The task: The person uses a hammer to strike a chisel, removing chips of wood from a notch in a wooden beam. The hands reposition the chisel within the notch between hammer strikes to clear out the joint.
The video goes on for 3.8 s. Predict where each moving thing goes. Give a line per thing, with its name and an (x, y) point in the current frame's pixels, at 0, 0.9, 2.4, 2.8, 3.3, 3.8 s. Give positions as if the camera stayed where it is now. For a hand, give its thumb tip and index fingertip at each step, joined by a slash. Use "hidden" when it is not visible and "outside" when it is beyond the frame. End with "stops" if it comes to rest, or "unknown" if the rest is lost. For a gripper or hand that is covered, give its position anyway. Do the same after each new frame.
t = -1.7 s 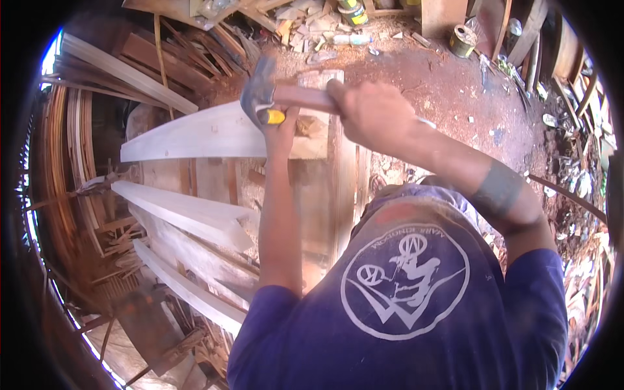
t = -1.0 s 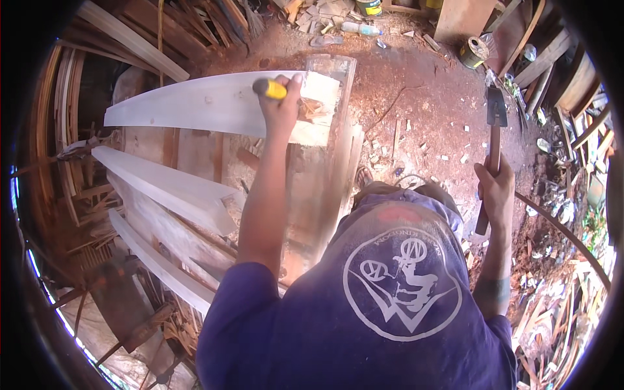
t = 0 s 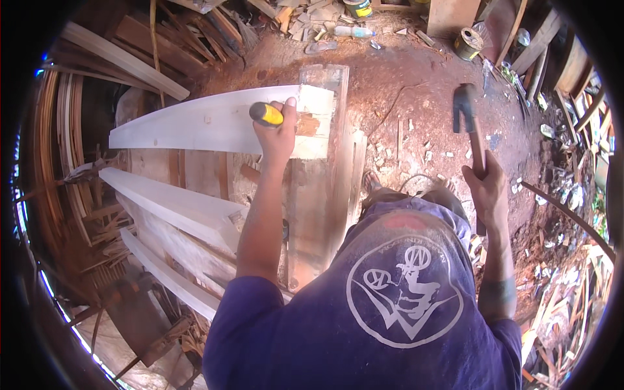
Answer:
claw hammer with wooden handle: (478, 151) outside (465, 131) (410, 25) (404, 74) (400, 98)
left hand: (290, 99)/(288, 118) (292, 99)/(292, 113) (285, 102)/(282, 120) (282, 100)/(279, 115) (285, 106)/(282, 123) (296, 113)/(293, 123)
right hand: (471, 165)/(478, 168) (344, 67)/(335, 51) (455, 152)/(461, 147) (401, 41)/(391, 13) (283, 1)/outside (418, 130)/(415, 110)

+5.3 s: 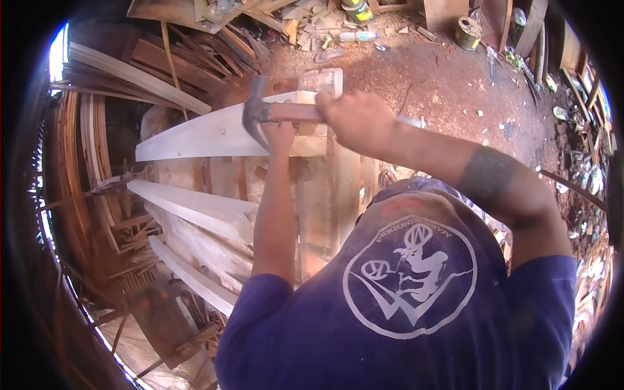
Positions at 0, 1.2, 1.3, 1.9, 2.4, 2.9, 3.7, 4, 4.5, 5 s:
claw hammer with wooden handle: (304, 113) (240, 56) (233, 50) (305, 100) (398, 83) (248, 49) (309, 102) (396, 100) (468, 157) (463, 165)
chisel with yellow and black handle: hidden (267, 114) (271, 109) (274, 115) (264, 131) (273, 123) (278, 116) (279, 119) (293, 149) (367, 128)
left hand: (287, 109)/(282, 107) (278, 99)/(278, 111) (282, 95)/(283, 108) (281, 98)/(284, 106) (275, 114)/(278, 124) (286, 108)/(284, 120) (287, 106)/(286, 109) (292, 107)/(289, 118) (301, 126)/(298, 136) (374, 129)/(372, 122)
right hand: (340, 122)/(323, 98) (267, 20)/(266, 11) (267, 68)/(259, 55) (345, 113)/(336, 97) (402, 106)/(408, 98) (291, 63)/(285, 48) (342, 110)/(330, 94) (412, 128)/(407, 112) (455, 167)/(457, 170) (448, 180)/(450, 184)

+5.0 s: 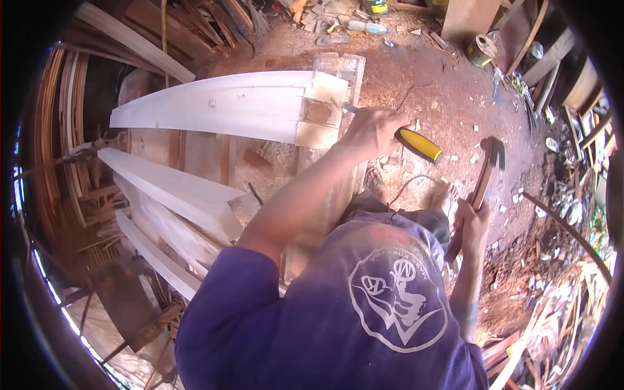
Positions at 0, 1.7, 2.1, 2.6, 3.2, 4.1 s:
claw hammer with wooden handle: (480, 190) (438, 174) (488, 202) (456, 184) (485, 184) (489, 199)
chisel with yellow and black handle: (394, 131) (388, 118) (389, 117) (381, 114) (200, 105) (388, 121)
left hand: (401, 133)/(401, 126) (399, 125)/(400, 113) (389, 124)/(394, 110) (381, 120)/(382, 107) (212, 78)/(217, 98) (396, 126)/(397, 119)
right hand: (463, 201)/(464, 205) (426, 187)/(429, 191) (478, 191)/(473, 195) (443, 184)/(443, 188) (470, 183)/(476, 188) (476, 198)/(480, 202)

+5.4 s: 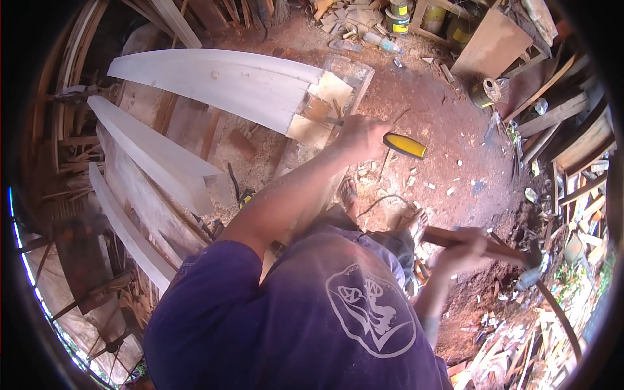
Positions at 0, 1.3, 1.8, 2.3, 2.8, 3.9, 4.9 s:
claw hammer with wooden handle: (486, 249) (445, 225) (446, 235) (466, 247) (438, 225) (448, 245) (396, 202)
chisel with yellow and black handle: (379, 136) (369, 133) (372, 141) (375, 141) (373, 138) (376, 143) (351, 146)
left hand: (380, 139)/(382, 134) (383, 133)/(379, 129) (382, 144)/(382, 139) (382, 146)/(383, 141) (379, 144)/(382, 134) (373, 146)/(375, 138) (355, 142)/(359, 138)
right hand: (471, 230)/(470, 231) (429, 229)/(432, 233) (431, 236)/(432, 241) (454, 240)/(457, 240) (422, 230)/(422, 231) (445, 230)/(442, 233) (386, 213)/(388, 218)

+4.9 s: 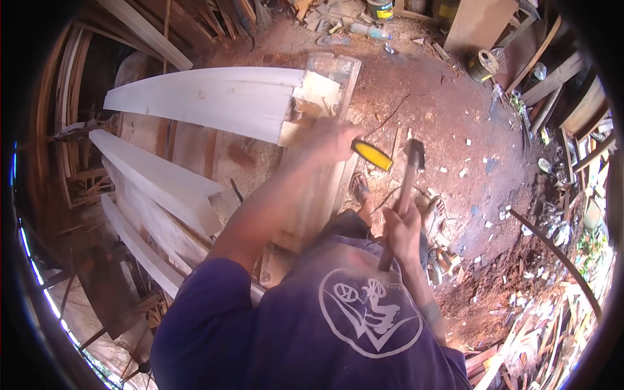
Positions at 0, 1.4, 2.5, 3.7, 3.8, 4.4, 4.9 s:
claw hammer with wooden handle: (405, 197) (420, 34) (209, 1) outside outside (269, 23) (385, 10)
chisel with yellow and black handle: (351, 143) (253, 105) (255, 111) (251, 117) (251, 115) (236, 163) (270, 106)
left hand: (354, 139)/(358, 134) (257, 84)/(267, 99) (258, 90)/(268, 103) (264, 97)/(271, 111) (265, 97)/(270, 110) (234, 139)/(241, 153) (294, 101)/(284, 113)
right hand: (396, 210)/(398, 215) (426, 52)/(432, 46) outside outside outside (293, 30)/(290, 21) (399, 35)/(406, 29)

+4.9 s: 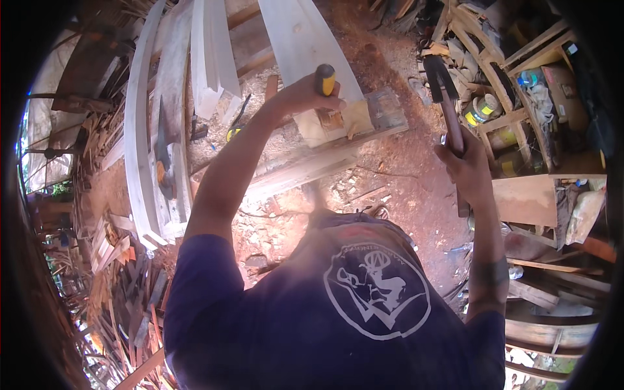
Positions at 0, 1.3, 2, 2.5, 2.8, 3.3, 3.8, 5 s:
claw hammer with wooden handle: (453, 127) (434, 35) (448, 119) (468, 137) (467, 144) (408, 85) (383, 56) (319, 140)
chisel with yellow and black handle: (326, 90) (308, 94) (337, 85) (270, 53) (303, 82) (306, 94) (311, 95) (286, 91)
left hand: (341, 104)/(327, 103) (328, 89)/(321, 101) (358, 82)/(344, 89) (272, 34)/(270, 43) (325, 67)/(315, 81) (331, 87)/(327, 94) (331, 88)/(323, 93) (317, 88)/(316, 98)
right hand: (440, 147)/(450, 149) (405, 37)/(415, 29) (436, 136)/(441, 132) (450, 158)/(455, 159) (453, 158)/(458, 162) (419, 117)/(429, 105) (397, 89)/(409, 75) (321, 149)/(333, 164)

